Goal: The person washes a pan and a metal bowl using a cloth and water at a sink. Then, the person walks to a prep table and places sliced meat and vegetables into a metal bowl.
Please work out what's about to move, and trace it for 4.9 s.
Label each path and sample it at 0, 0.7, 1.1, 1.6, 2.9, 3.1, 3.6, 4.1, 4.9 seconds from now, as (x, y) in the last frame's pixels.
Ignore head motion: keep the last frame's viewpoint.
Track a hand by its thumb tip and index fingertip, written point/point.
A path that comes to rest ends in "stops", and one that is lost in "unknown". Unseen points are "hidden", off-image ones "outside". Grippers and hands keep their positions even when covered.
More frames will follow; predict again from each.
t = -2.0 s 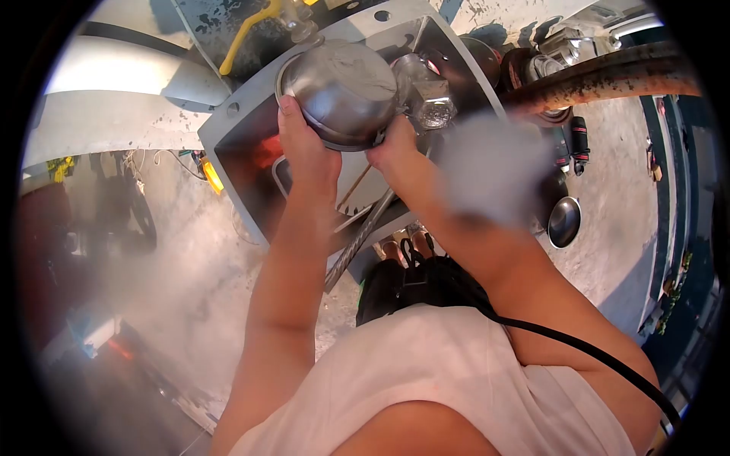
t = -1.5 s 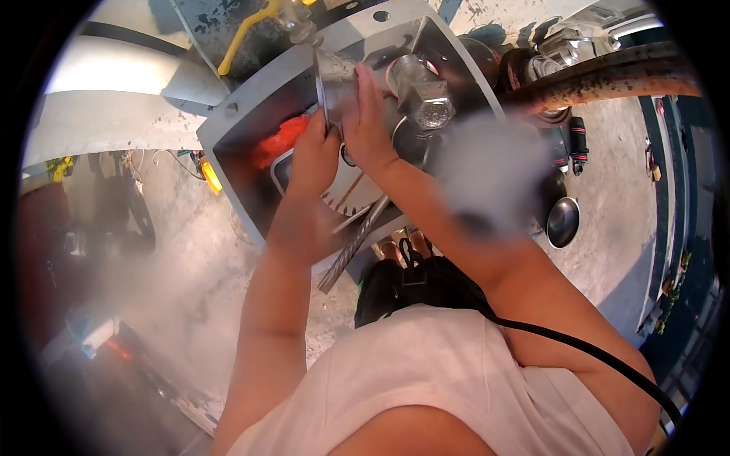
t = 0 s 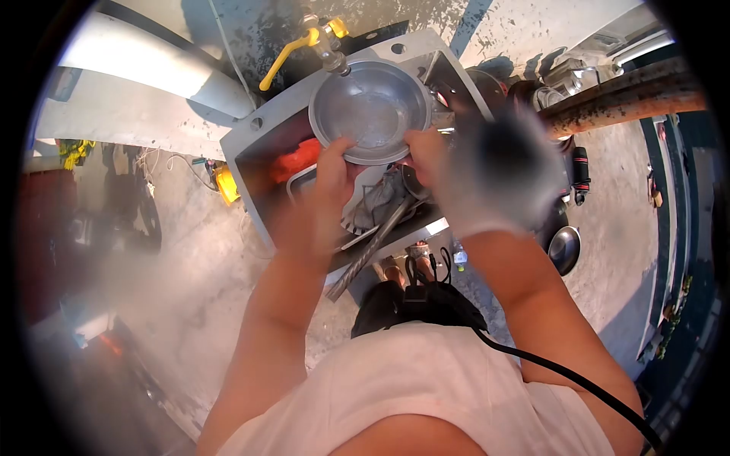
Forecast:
small steel bowl: (370, 112) (351, 118) (341, 108) (351, 115) (568, 287) (559, 299) (538, 368) (507, 431) (486, 436)
long yellow tap lever: (284, 57) (284, 57) (284, 57) (284, 57) (303, 40) (298, 35) hidden hidden hidden
left hand: (351, 136)/(350, 122) (329, 142)/(326, 130) (331, 138)/(334, 131) (331, 135)/(343, 126) (292, 31)/(294, 17) (279, 24)/(288, 19) (299, 234)/(287, 216) (511, 340)/(514, 325) (588, 347)/(588, 344)
right hand: (405, 128)/(411, 111) (385, 152)/(365, 140) (367, 163)/(351, 147) (395, 142)/(386, 136) (558, 320)/(561, 302) (549, 331)/(555, 316) (537, 389)/(541, 379) (499, 442)/(503, 436) (477, 449)/(480, 445)

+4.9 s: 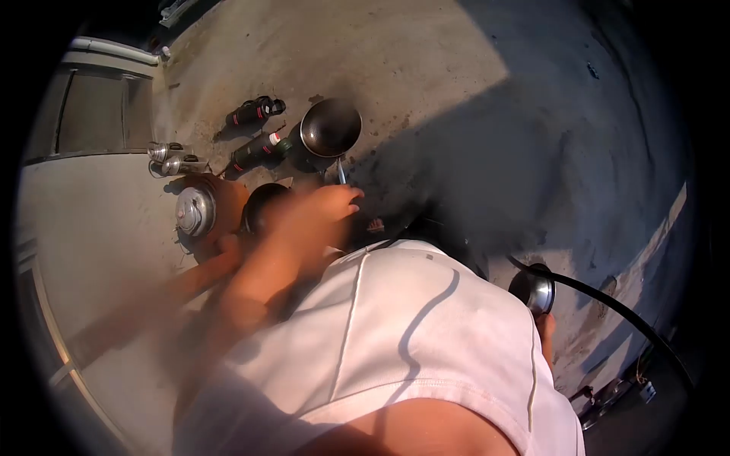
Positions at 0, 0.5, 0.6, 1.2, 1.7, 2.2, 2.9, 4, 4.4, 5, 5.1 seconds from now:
small steel bowl: (533, 291) (593, 212) (615, 181) (598, 183) (653, 111) (653, 86) (664, 74) hidden hidden hidden hidden
left hand: (356, 207)/(361, 193) (488, 67)/(488, 63) (497, 42)/(497, 38) outside unknown
right hand: (542, 312)/(541, 303) (597, 233)/(599, 226) (615, 205)/(618, 198) (609, 188)/(609, 193) (661, 120)/(661, 121) (662, 93)/(661, 94) (670, 79)/(670, 80) unknown

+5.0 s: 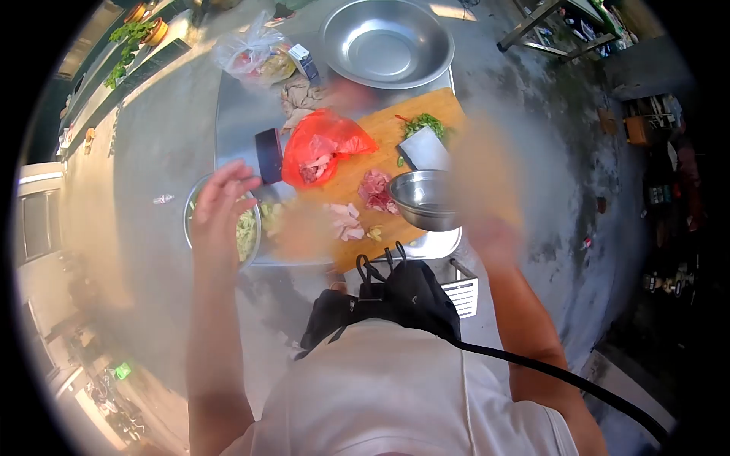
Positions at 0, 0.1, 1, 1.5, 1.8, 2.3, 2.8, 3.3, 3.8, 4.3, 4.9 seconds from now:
small steel bowl: (429, 199) (428, 178) (357, 111) stops
red plastic bag of meat: (323, 148) (323, 148) (316, 153) (311, 155) (310, 152) (305, 154) (306, 153) (302, 152) (297, 148) (316, 163) (328, 165)
left hand: (177, 213)/(183, 179) (290, 183)/(293, 173) (303, 178)/(298, 183) (279, 176)/(278, 177) (291, 160)/(276, 164) (268, 205)/(261, 193) (271, 183)/(260, 168) (256, 192)/(245, 180) (235, 188)/(222, 174) (277, 147)/(279, 129) (297, 154)/(293, 154)
right hand: (477, 207)/(470, 203) (479, 186)/(470, 183) (408, 123)/(402, 122) (386, 138)/(372, 119) (334, 130)/(330, 111) (346, 122)/(334, 113) (325, 153)/(337, 145) (372, 131)/(349, 122) (367, 98)/(367, 102) (286, 148)/(295, 153) (288, 138)/(307, 148)

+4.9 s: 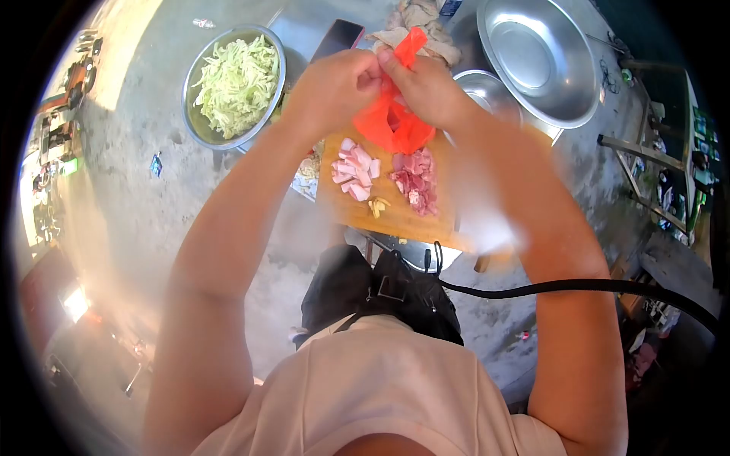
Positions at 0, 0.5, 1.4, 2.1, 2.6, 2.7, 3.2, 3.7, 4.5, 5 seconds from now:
red plastic bag of meat: (395, 116) (395, 119) (395, 119) (376, 124) (389, 127) (393, 127) (385, 135) (394, 137) (404, 85) (407, 57)
left hand: (374, 78)/(369, 73) (374, 77)/(372, 70) (389, 85)/(399, 80) (335, 101)/(342, 103) (369, 100)/(372, 91) (375, 112)/(375, 105) (377, 107)/(383, 97) (393, 109)/(400, 108) (397, 48)/(400, 49) (397, 166)/(411, 136)
right hand: (383, 52)/(391, 80) (377, 57)/(386, 85) (412, 85)/(408, 68) (401, 92)/(388, 96) (386, 102)/(381, 105) (390, 97)/(384, 102) (392, 112)/(382, 103) (408, 104)/(401, 100) (470, 82)/(472, 73) (483, 224)/(499, 215)

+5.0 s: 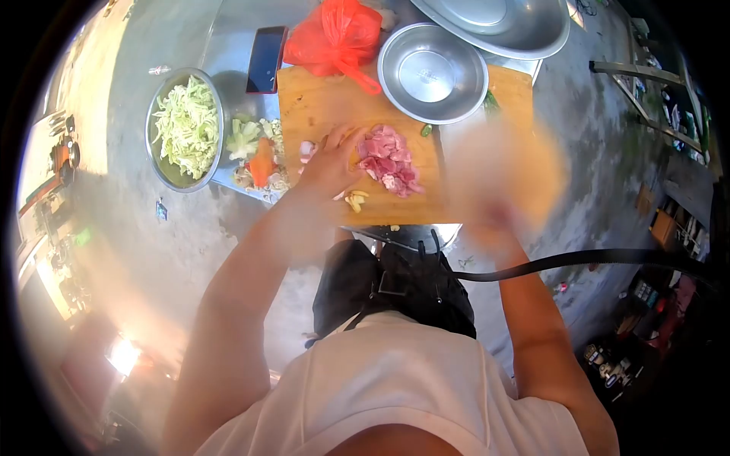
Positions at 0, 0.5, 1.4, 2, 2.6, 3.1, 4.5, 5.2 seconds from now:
cleaver with wooden handle: (473, 171) (474, 179) (420, 181) (450, 103) (481, 152) (446, 180) (333, 151) (450, 126)
pile of sliced lean red meat: (388, 160) (395, 165) (404, 175) (428, 85) (405, 70) (402, 74) (394, 69) (394, 69)
pile of pale pork fat slices: (311, 156) (311, 156) (311, 156) (311, 156) (311, 156) (311, 156) (317, 151) (429, 104)
left hand: (355, 157)/(359, 121) (371, 167)/(390, 128) (395, 187)/(397, 140) (430, 83)/(429, 60) (420, 102)/(429, 87) (391, 87)/(401, 78) (329, 169)/(301, 135) (422, 123)/(418, 77)
right hand: (474, 191)/(490, 176) (466, 222)/(478, 208) (416, 226)/(427, 216) (451, 143)/(451, 133) (490, 213)/(490, 196) (477, 237)/(474, 221) (380, 170)/(375, 157) (465, 184)/(460, 169)

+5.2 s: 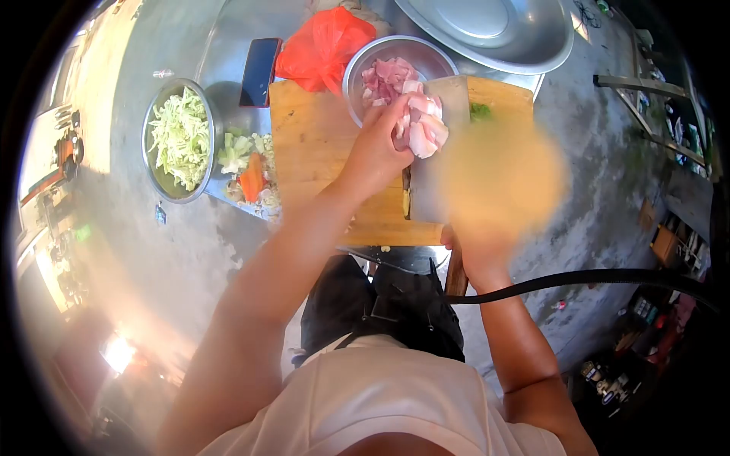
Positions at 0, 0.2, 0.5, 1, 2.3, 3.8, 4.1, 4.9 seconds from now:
cleaver with wooden handle: (440, 148) (460, 141) (482, 153) (498, 172) (425, 200) (434, 206) (435, 206) (427, 211)
pile of sliced lean red meat: (388, 81) (388, 81) (388, 81) (392, 90) (383, 103) stops
pile of pale pork fat slices: (420, 123) (435, 103) (433, 99) (427, 108) stops
bunch of yellow ginger slices: (346, 221) (346, 221) (346, 221) (346, 221) (343, 210) (367, 125) (374, 110) (374, 110)
left hand: (411, 144)/(408, 94) (430, 127)/(432, 81) (428, 124)/(428, 89) (412, 83)/(421, 71) (341, 210)/(342, 205) (359, 121)/(361, 106) (337, 159)/(337, 149) (363, 202)/(368, 195)
right hand: (454, 210)/(450, 194) (467, 201)/(466, 182) (487, 227)/(488, 203) (501, 251)/(505, 228) (475, 264)/(466, 244) (473, 269)/(467, 249) (474, 268)/(468, 250) (466, 266)/(462, 251)

